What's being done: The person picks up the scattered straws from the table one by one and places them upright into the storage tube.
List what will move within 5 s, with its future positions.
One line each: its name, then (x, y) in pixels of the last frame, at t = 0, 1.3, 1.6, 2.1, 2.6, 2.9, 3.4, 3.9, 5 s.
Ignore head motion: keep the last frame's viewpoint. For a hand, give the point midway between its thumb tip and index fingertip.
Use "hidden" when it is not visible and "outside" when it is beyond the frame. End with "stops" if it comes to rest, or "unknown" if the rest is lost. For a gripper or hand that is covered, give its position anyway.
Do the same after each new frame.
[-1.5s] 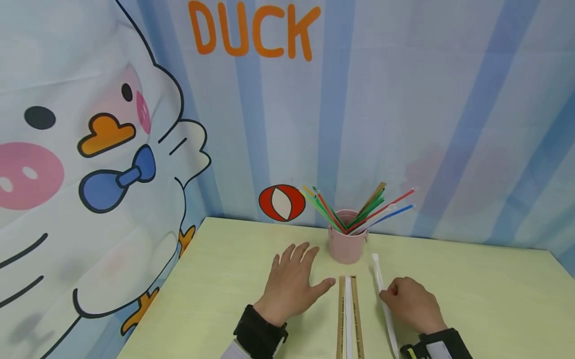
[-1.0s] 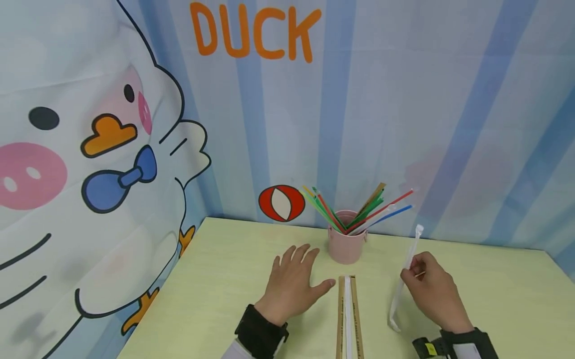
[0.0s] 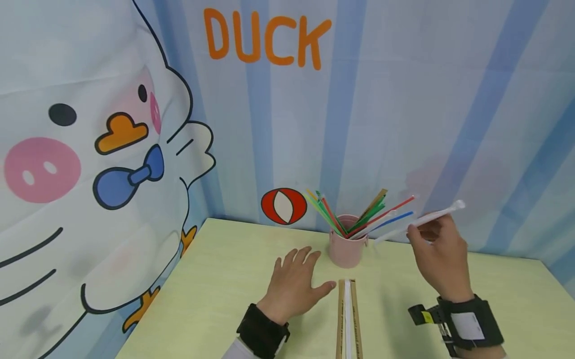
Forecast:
white paper-wrapped straw: (417, 223) (368, 228) (365, 229) (374, 230) stops
left hand: (323, 262) (322, 261) (322, 262) (322, 260) (325, 263) (324, 262) (329, 289) (333, 308) (327, 307)
right hand: (406, 215) (365, 226) (362, 229) (379, 238) (389, 250) (396, 251) (394, 250) stops

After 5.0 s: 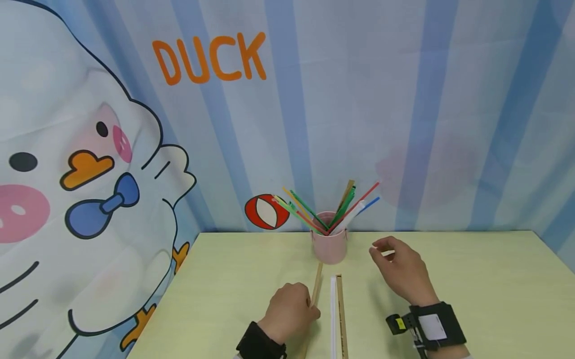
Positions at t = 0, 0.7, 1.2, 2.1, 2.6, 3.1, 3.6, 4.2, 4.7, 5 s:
brown paper-wrapped straw: (313, 309) (306, 268) (297, 228) (300, 216) (306, 219) (309, 222) hidden hidden hidden hidden
left hand: (309, 305) (306, 262) (300, 224) (302, 211) (307, 216) (310, 223) (296, 236) (293, 248) stops
right hand: (366, 242) (367, 242) (368, 242) (368, 244) (367, 245) (366, 246) (364, 246) (357, 250) (344, 271) (338, 292)

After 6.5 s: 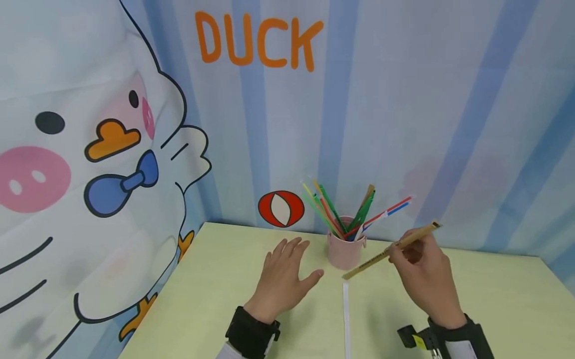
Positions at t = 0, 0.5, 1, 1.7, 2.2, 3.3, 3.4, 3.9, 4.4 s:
brown paper-wrapped straw: (392, 250) (384, 231) (365, 236) stops
left hand: (313, 252) (313, 253) (312, 253) (313, 252) (316, 256) (336, 271) (337, 271) (339, 308) (339, 320)
right hand: (387, 238) (382, 223) (365, 228) (378, 248) (385, 251) (375, 259) stops

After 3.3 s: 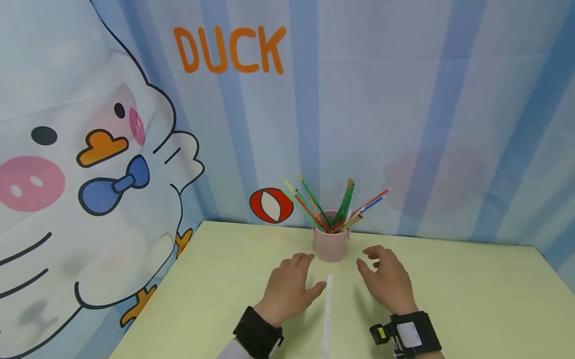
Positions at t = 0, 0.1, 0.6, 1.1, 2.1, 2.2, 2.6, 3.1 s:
white paper-wrapped straw: (328, 317) (328, 317) (327, 317) (325, 316) (295, 234) (295, 224) (305, 202) (314, 208)
left hand: (317, 263) (317, 263) (322, 299) (320, 310) (298, 231) (299, 221) (308, 201) (316, 207)

